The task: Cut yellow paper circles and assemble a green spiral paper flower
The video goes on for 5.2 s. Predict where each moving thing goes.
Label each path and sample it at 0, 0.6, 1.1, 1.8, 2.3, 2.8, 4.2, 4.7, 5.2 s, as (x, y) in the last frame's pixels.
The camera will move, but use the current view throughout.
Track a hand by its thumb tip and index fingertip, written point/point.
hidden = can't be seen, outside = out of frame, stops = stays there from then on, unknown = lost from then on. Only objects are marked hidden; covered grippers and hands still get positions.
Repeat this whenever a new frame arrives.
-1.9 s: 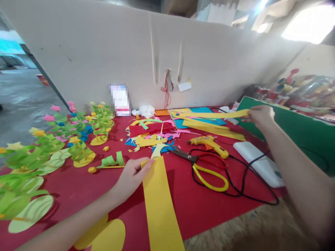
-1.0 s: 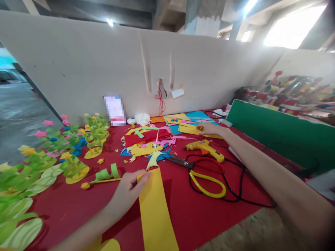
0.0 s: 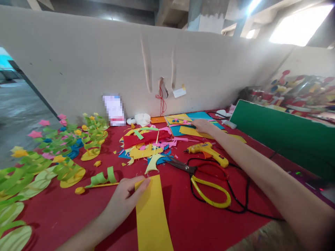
bunch of yellow paper strips: (199, 132) (200, 133) (200, 132) (199, 132) (198, 130) hidden (193, 132) (193, 129) (193, 131)
right hand: (193, 129)/(191, 126) (208, 136)/(206, 133) stops

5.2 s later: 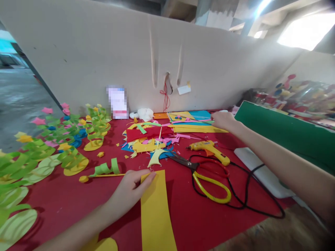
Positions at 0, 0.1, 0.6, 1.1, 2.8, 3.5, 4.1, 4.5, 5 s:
wide yellow paper strip: (156, 211) (156, 212) (153, 211) (194, 170) hidden (156, 201) (162, 192) (168, 180) (168, 180)
yellow paper circle: (106, 245) (106, 245) (106, 245) (106, 245) (96, 187) (166, 145) (172, 150) (175, 137) (180, 138)
left hand: (154, 174)/(142, 187) (154, 174)/(143, 187) (151, 167)/(155, 175) outside (76, 176)/(87, 183) (145, 134)/(138, 114) (148, 137)/(150, 136) (174, 157)/(180, 147) (173, 154)/(178, 150)
right hand: (208, 121)/(208, 118) (199, 121)/(201, 120) (157, 153)/(159, 154) (199, 89)/(201, 91) unknown

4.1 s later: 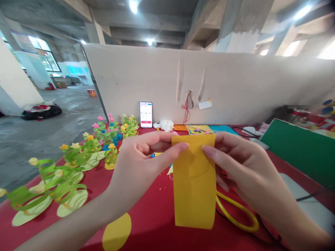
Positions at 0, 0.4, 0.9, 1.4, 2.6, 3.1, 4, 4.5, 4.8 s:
wide yellow paper strip: (194, 185) (198, 179) (197, 179) (194, 182) (199, 198) (199, 162) (201, 147) stops
yellow paper circle: (197, 159) (199, 149) (204, 151) hidden hidden hidden hidden hidden hidden
left hand: (184, 146)/(185, 146) (202, 163)/(206, 157) (201, 161)/(205, 159) (199, 172)/(207, 169) (199, 193)/(213, 198) (175, 142)/(177, 128) (190, 158)/(200, 135) (191, 159)/(201, 132) (186, 154)/(195, 135)
right hand: (204, 148)/(200, 152) (211, 141)/(213, 149) (212, 141)/(212, 151) (210, 146)/(206, 148) (207, 168)/(209, 174) (224, 145)/(225, 141) (212, 150)/(213, 147) (209, 150)/(209, 152) (210, 150)/(210, 153)

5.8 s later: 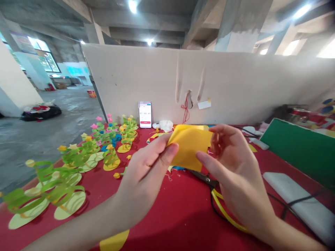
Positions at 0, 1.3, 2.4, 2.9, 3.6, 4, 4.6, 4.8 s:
wide yellow paper strip: (189, 146) (196, 164) (196, 169) (197, 177) (199, 185) (199, 184) (191, 190) (191, 192)
left hand: (179, 148)/(194, 133) (175, 154)/(203, 144) (177, 159)/(202, 142) (174, 145)/(187, 165) (174, 153)/(169, 178) (181, 160)/(170, 179) (176, 156)/(167, 175) (177, 156)/(169, 174)
right hand: (199, 152)/(208, 132) (207, 158)/(205, 156) (203, 173)/(205, 167) unknown

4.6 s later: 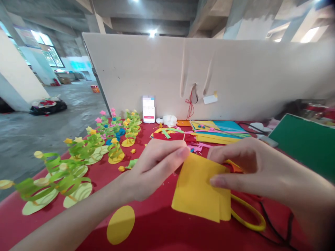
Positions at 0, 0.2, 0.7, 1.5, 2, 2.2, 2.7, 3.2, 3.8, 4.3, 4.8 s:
wide yellow paper strip: (201, 187) (201, 189) (203, 168) (207, 156) (191, 125) (171, 118) (179, 142) (172, 138) (185, 144) (191, 196) (188, 195)
yellow paper circle: hidden hidden hidden hidden (221, 122) (169, 242) (149, 225) (144, 193) stops
left hand: (185, 150)/(174, 170) (186, 150)/(176, 169) (190, 147)/(171, 165) (186, 142)/(170, 163) (160, 113)/(164, 120) (143, 102)/(151, 102) (149, 112)/(157, 124) (162, 123)/(165, 132) (186, 141)/(194, 135) (186, 136)/(190, 134) (172, 135)/(175, 137)
right hand: (212, 185)/(203, 171) (209, 182)/(201, 168) (210, 166)/(209, 163) (211, 153)/(209, 153) (226, 129)/(224, 131) (185, 224)/(183, 230) (160, 223)/(166, 231) (170, 227)/(165, 224) (204, 105)/(194, 98) (200, 137)/(194, 135) (207, 141)/(206, 145)

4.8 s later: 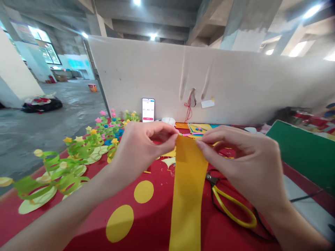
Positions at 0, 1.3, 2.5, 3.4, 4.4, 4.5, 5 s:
wide yellow paper strip: (187, 190) (189, 184) (199, 175) (193, 173) (186, 185) (188, 184) (190, 190)
left hand: (174, 136)/(176, 138) (191, 141)/(195, 134) (191, 140)/(199, 135) (195, 150)/(203, 137) (198, 158)/(201, 160) (199, 158)/(203, 161) (203, 163)/(207, 166)
right hand: (205, 142)/(204, 146) (203, 143)/(195, 138) (210, 142)/(208, 136) (206, 146)/(201, 143) (210, 143)/(217, 151) (217, 134)/(232, 157) (206, 156)/(212, 147)

